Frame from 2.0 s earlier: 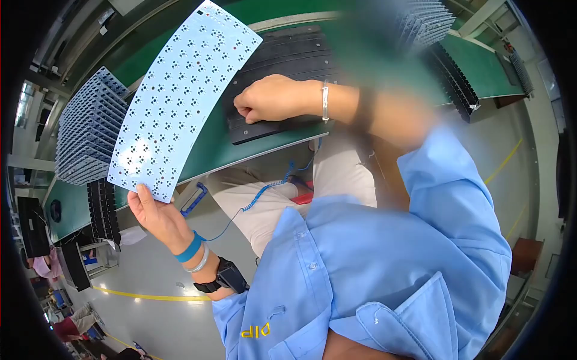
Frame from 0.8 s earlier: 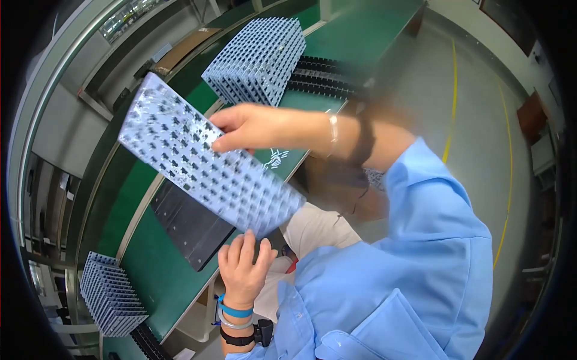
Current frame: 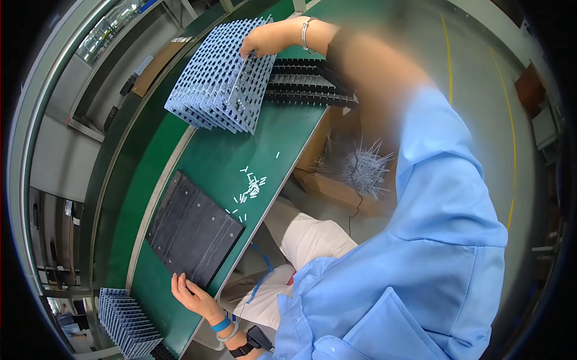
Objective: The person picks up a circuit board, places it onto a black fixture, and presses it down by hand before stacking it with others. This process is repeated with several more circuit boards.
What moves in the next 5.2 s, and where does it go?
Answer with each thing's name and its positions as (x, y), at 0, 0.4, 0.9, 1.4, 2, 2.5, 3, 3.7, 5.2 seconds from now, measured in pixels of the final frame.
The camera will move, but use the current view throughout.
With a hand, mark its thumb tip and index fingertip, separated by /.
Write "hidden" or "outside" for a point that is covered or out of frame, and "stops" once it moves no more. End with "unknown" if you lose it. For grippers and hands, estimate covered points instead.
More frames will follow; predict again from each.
light blue keyboard circuit board: (253, 83) (253, 83) (249, 82) (229, 101) stops
light blue keyboard circuit board: hidden hidden hidden (142, 350) (143, 344) outside (185, 334) (185, 248) (192, 246)
left hand: (186, 282)/(181, 276) (187, 281)/(183, 275) (188, 284)/(184, 278) (155, 357)/(147, 358) (133, 350)/(129, 345) outside (161, 351)/(160, 352) (170, 296)/(162, 287) (174, 285)/(170, 280)
right hand: (256, 57)/(243, 58) (258, 58)/(247, 59) (253, 51)/(238, 47) (244, 218)/(232, 225) (228, 269)/(221, 275) (233, 272)/(225, 276) (151, 246)/(141, 223) (203, 200)/(197, 191) (231, 192)/(221, 180)

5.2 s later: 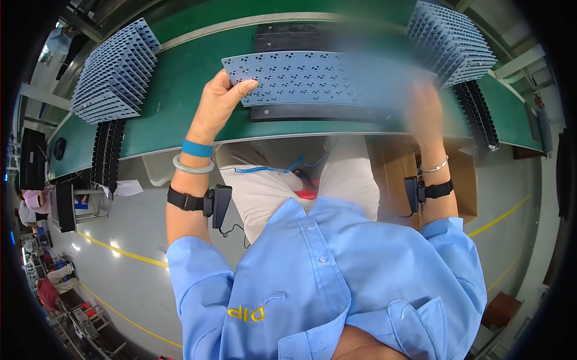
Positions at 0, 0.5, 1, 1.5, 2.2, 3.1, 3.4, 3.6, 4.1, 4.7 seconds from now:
light blue keyboard circuit board: (325, 78) (330, 76) (329, 81) (326, 78) (297, 76) (248, 37) (297, 52) (329, 65) (370, 85) (365, 83)
long thin board edge strip: hidden hidden hidden (318, 111) (318, 111) (507, 198) hidden hidden hidden hidden
left hand: (255, 81)/(252, 74) (253, 77)/(252, 71) (256, 75)/(255, 73) (235, 76)/(233, 70) (222, 70)/(227, 63) (162, 91)/(167, 80) (179, 86)/(184, 72) (194, 86)/(198, 66) (237, 85)/(238, 68) (248, 79)/(249, 65)
right hand: (407, 95)/(411, 80) (410, 84)/(404, 79) (391, 86)/(397, 88) (399, 94)/(395, 94) (389, 94)/(388, 94) (523, 226)/(520, 225) (507, 232)/(508, 228) (494, 167)/(498, 148) (451, 118)/(444, 106) (453, 119)/(447, 110)

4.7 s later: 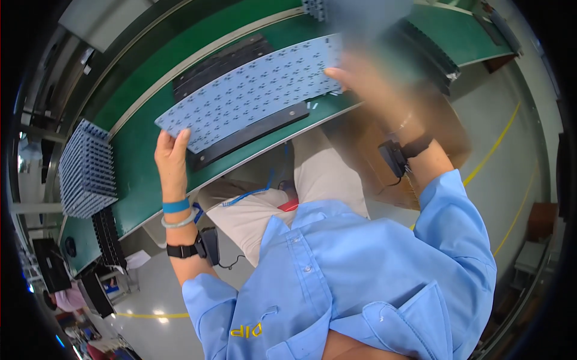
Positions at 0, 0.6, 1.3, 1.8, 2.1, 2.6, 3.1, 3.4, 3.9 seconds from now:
light blue keyboard circuit board: (252, 90) (258, 87) (142, 146) (168, 137) (180, 111) (278, 67) (429, 31) (407, 23) (401, 25)
left hand: (184, 128)/(182, 119) (199, 117)/(196, 121) (121, 236)/(118, 222) (130, 221)/(128, 207) (132, 193)/(126, 179) (293, 172)/(299, 164) (213, 137)/(211, 139) (204, 140)/(202, 142) (207, 139)/(205, 141)
right hand: (327, 72)/(325, 68) (328, 69)/(329, 69) (210, 146)/(210, 138) (310, 100)/(310, 93) (331, 85)/(324, 78) (292, 41)/(276, 33) (418, 13)/(405, 1) (401, 13)/(392, 5) (395, 16)/(387, 11)

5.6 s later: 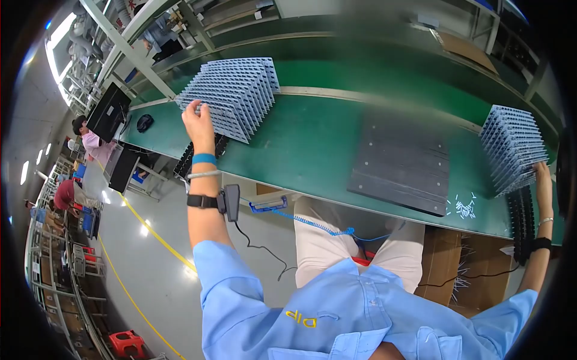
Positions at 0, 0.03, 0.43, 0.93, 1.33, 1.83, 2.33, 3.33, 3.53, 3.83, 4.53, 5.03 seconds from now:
light blue keyboard circuit board: (217, 121) (217, 121) (216, 120) (214, 121) (210, 122) (161, 151) (392, 216) (410, 167) (409, 168) (408, 172) (405, 167) (406, 162)
left hand: (207, 108)/(202, 104) (200, 106)/(195, 102) (201, 112)/(199, 101) (199, 103)/(194, 104) (194, 106)/(189, 106) (129, 153)/(125, 144) (357, 216)/(377, 188) (342, 148)/(341, 140) (342, 150)/(342, 142) (336, 153)/(336, 145) (346, 150)/(346, 143) (346, 139)/(347, 136)
right hand: (538, 168)/(538, 169) (538, 168)/(538, 168) (542, 187)/(542, 179) (451, 225)/(448, 222) (432, 221)/(428, 218) (426, 225)/(425, 225) (464, 188)/(456, 170) (460, 190)/(458, 181) (460, 192)/(459, 183) (462, 193)/(459, 189) (464, 191)/(462, 187) (454, 183)/(454, 185)

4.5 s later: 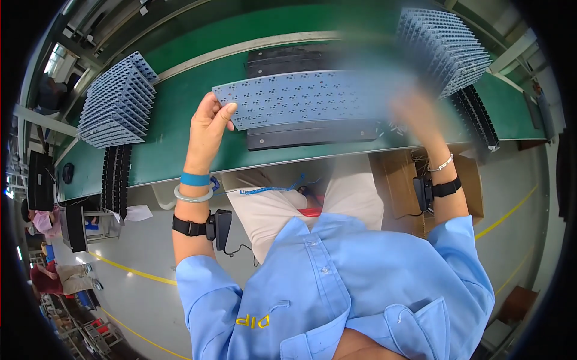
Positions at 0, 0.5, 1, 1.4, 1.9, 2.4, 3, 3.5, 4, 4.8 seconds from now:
light blue keyboard circuit board: (311, 96) (315, 91) (308, 89) (304, 92) (222, 64) (219, 54) (258, 70) (308, 90) (320, 95) (315, 93)
long thin board edge strip: hidden hidden hidden (301, 124) (302, 121) (502, 163) hidden hidden hidden hidden
left hand: (234, 104)/(233, 97) (235, 93)/(237, 90) (214, 96)/(215, 90) (221, 92)/(224, 92) (165, 122)/(168, 113) (155, 125)/(161, 115) (161, 131)/(162, 118) (182, 115)/(182, 103) (196, 116)/(192, 114) (217, 109)/(215, 102)
right hand: (392, 101)/(389, 98) (379, 96)/(380, 99) (377, 101)/(375, 100) (369, 100)/(370, 92) (371, 113)/(375, 113) (539, 192)/(539, 183) (503, 184)/(503, 181) (411, 86)/(407, 72) (420, 90)/(420, 83) (425, 89)/(423, 77)

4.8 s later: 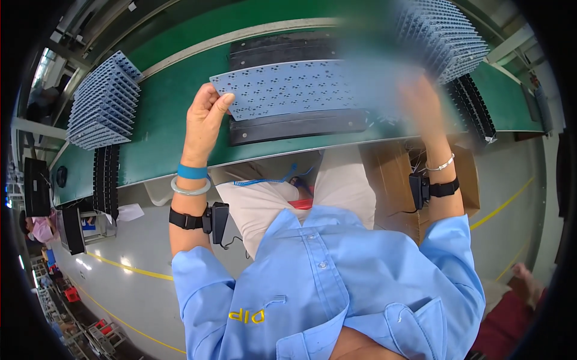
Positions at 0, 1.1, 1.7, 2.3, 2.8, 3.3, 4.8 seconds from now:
light blue keyboard circuit board: (311, 86) (174, 61) (195, 93) (199, 95) (263, 28) (393, 70) (445, 71)
left hand: (231, 96)/(229, 91) (137, 150)/(138, 137) (145, 173)/(146, 163) (146, 172)/(147, 163) (206, 140)/(183, 135) (338, 182)/(349, 178) unknown
right hand: (399, 85)/(398, 75) (277, 105)/(277, 94) (294, 113)/(298, 105) (354, 109)/(354, 100) (355, 35)/(329, 32) (418, 68)/(405, 45) (464, 63)/(458, 57)

